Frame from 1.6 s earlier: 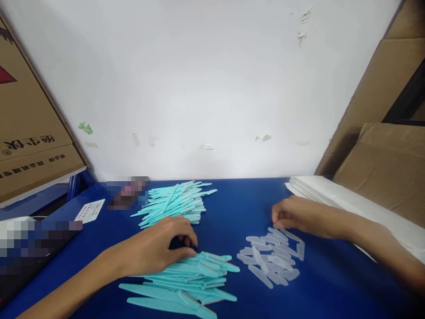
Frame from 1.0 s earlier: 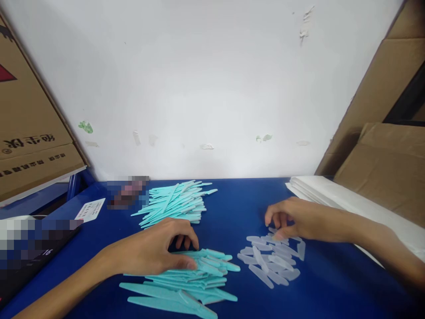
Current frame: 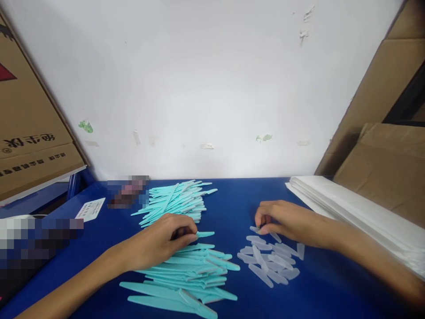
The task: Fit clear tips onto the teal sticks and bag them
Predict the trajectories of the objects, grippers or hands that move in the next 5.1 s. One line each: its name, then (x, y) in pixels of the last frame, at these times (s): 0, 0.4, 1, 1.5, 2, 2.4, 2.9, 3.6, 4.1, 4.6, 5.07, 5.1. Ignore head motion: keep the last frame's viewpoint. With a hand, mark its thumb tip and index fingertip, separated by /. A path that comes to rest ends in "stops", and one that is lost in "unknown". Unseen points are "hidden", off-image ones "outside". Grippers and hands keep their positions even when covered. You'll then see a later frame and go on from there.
teal plastic stick: (197, 235) (191, 222) (202, 223) (209, 237) (199, 219) (157, 191) (157, 196) hidden hidden hidden hidden hidden
clear plastic tip: (257, 230) (250, 221) (231, 221) (221, 238) (212, 217) (171, 183) (171, 186) hidden hidden hidden hidden hidden
left hand: (201, 235)/(193, 245) (195, 224)/(200, 224) (196, 226)/(211, 222) (199, 239)/(220, 232) (191, 223)/(202, 216) (171, 193)/(160, 199) (164, 198)/(158, 207) (166, 192)/(164, 194) (172, 196)/(174, 194) (189, 233)/(189, 235) (191, 243)/(190, 247) (191, 242)/(190, 247)
right hand: (260, 230)/(261, 230) (254, 218)/(254, 224) (238, 226)/(230, 222) (233, 244)/(223, 239) (235, 235)/(223, 222) (241, 230)/(227, 226) (243, 230)/(229, 229) (242, 234)/(229, 235) (246, 222)/(233, 220) (253, 233)/(251, 235) stops

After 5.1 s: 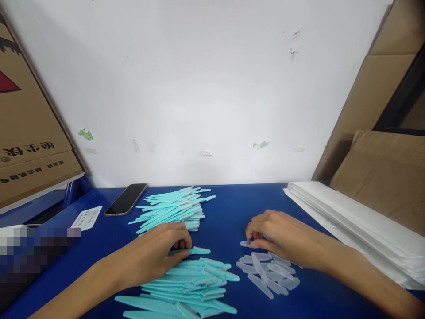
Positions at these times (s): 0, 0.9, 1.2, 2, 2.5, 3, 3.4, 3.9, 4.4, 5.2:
teal plastic stick: (189, 252) (193, 230) (196, 231) (204, 233) (210, 248) (179, 205) hidden hidden hidden hidden
clear plastic tip: (247, 244) (238, 234) (234, 232) (234, 223) (222, 247) (191, 198) hidden hidden hidden hidden
teal plastic stick: hidden hidden hidden hidden hidden (180, 264) (180, 264) (180, 264) (192, 263) (197, 257)
clear plastic tip: hidden hidden hidden hidden hidden hidden hidden (265, 228) (252, 224) (245, 222)
left hand: (190, 252)/(189, 256) (193, 232)/(198, 230) (192, 233)/(200, 231) (194, 239)/(206, 232) (197, 253)/(211, 244) (179, 213)/(189, 203) (171, 203)/(176, 200) (182, 221)/(188, 220) (196, 260)/(196, 263) (199, 254)/(194, 257)
right hand: (252, 244)/(251, 245) (241, 235)/(241, 237) (238, 231)/(232, 230) (236, 226)/(237, 228) (224, 254)/(228, 257) (245, 216)/(243, 216) (283, 237)/(281, 233) (275, 226)/(275, 233) (258, 226)/(261, 231) (249, 225)/(251, 228)

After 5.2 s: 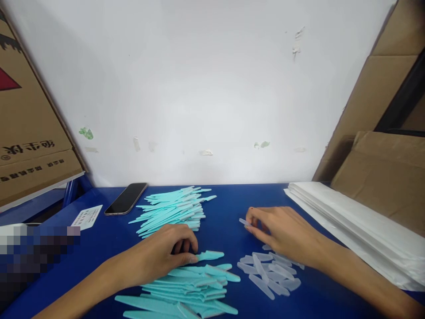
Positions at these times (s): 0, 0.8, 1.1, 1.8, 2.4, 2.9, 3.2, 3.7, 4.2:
teal plastic stick: (197, 257) (195, 230) (193, 232) (196, 245) (202, 238) (163, 202) (164, 204) hidden hidden
clear plastic tip: (246, 222) (234, 230) (235, 225) (223, 245) (224, 241) hidden hidden hidden hidden
teal plastic stick: hidden (185, 260) (185, 260) (185, 260) (185, 260) (185, 260) (185, 260) (185, 260) (196, 254)
left hand: (200, 254)/(195, 257) (197, 227)/(198, 232) (199, 234)/(201, 233) (206, 246)/(211, 245) (200, 238)/(207, 234) (173, 201)/(173, 200) (175, 204)/(174, 202) (193, 235)/(193, 238) (201, 253)/(196, 256)
right hand: (250, 226)/(252, 229) (242, 232)/(231, 229) (243, 229)/(231, 223) (232, 254)/(220, 244) (233, 251)/(223, 239) (241, 232)/(233, 234) (241, 233)/(234, 235) (249, 225)/(242, 225) (268, 238)/(265, 238)

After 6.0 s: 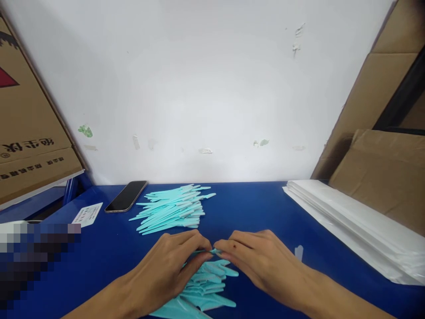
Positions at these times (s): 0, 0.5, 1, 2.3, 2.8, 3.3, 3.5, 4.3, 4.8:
teal plastic stick: (205, 251) (206, 249) (165, 194) hidden hidden hidden hidden hidden hidden
teal plastic stick: hidden hidden hidden hidden (179, 277) (184, 262) (185, 260) (198, 232) (204, 240)
clear plastic tip: hidden hidden hidden hidden hidden (256, 251) (252, 242) (229, 233) (224, 239)
left hand: (210, 253)/(213, 255) (208, 248)/(214, 249) (166, 196)/(172, 192) (183, 219)/(190, 214) (198, 286)/(202, 267) (200, 267)/(201, 265) (200, 264)/(200, 265) (196, 233)/(207, 231) (198, 242)/(214, 235)
right hand: (225, 254)/(218, 252) (226, 253)/(216, 241) (239, 224)/(247, 224) (240, 224)/(251, 232) (257, 251)/(254, 246) (257, 254)/(261, 252) (253, 246)/(256, 246) (236, 236)/(224, 233) (232, 243)/(221, 238)

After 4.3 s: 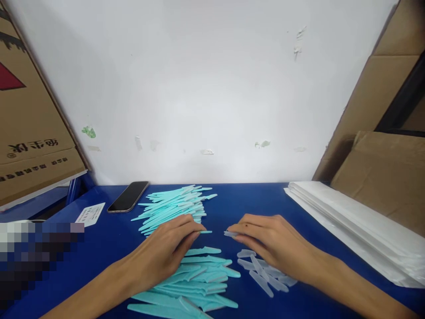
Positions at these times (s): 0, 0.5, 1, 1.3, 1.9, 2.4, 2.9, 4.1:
teal plastic stick: (201, 232) (207, 241) (207, 239) (209, 243) (209, 249) (202, 245) (210, 253) (172, 197)
clear plastic tip: (231, 234) (226, 239) (227, 238) (223, 244) (220, 252) (218, 249) (219, 254) hidden
left hand: (198, 234)/(209, 232) (200, 243)/(216, 236) (202, 242)/(217, 234) (203, 244)/(217, 237) (205, 253)/(220, 233) (208, 250)/(209, 241) (207, 254)/(214, 252) (174, 200)/(174, 198)
right hand: (238, 237)/(226, 234) (234, 244)/(223, 239) (235, 243)/(223, 237) (233, 248)/(222, 243) (230, 257)/(221, 252) (229, 257)/(219, 249) (230, 256)/(219, 253) (246, 231)/(238, 232)

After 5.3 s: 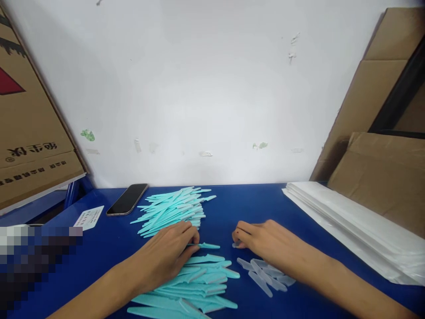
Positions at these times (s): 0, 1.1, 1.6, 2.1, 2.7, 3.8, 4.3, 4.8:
teal plastic stick: (196, 245) (209, 240) (211, 253) (209, 237) (175, 206) hidden hidden hidden
clear plastic tip: (236, 245) (222, 240) (217, 252) (218, 236) hidden hidden hidden hidden
left hand: (197, 244)/(196, 247) (203, 244)/(211, 243) (206, 254)/(214, 253) (202, 240)/(213, 235) (172, 208)/(177, 206) (169, 204)/(173, 200) (182, 215)/(185, 217) (199, 255)/(196, 257)
right hand: (247, 239)/(242, 245) (236, 246)/(219, 239) (241, 251)/(217, 246) (234, 244)/(218, 231) (241, 234)/(226, 227) (241, 240)/(227, 237) (243, 235)/(233, 232) (244, 263)/(247, 261)

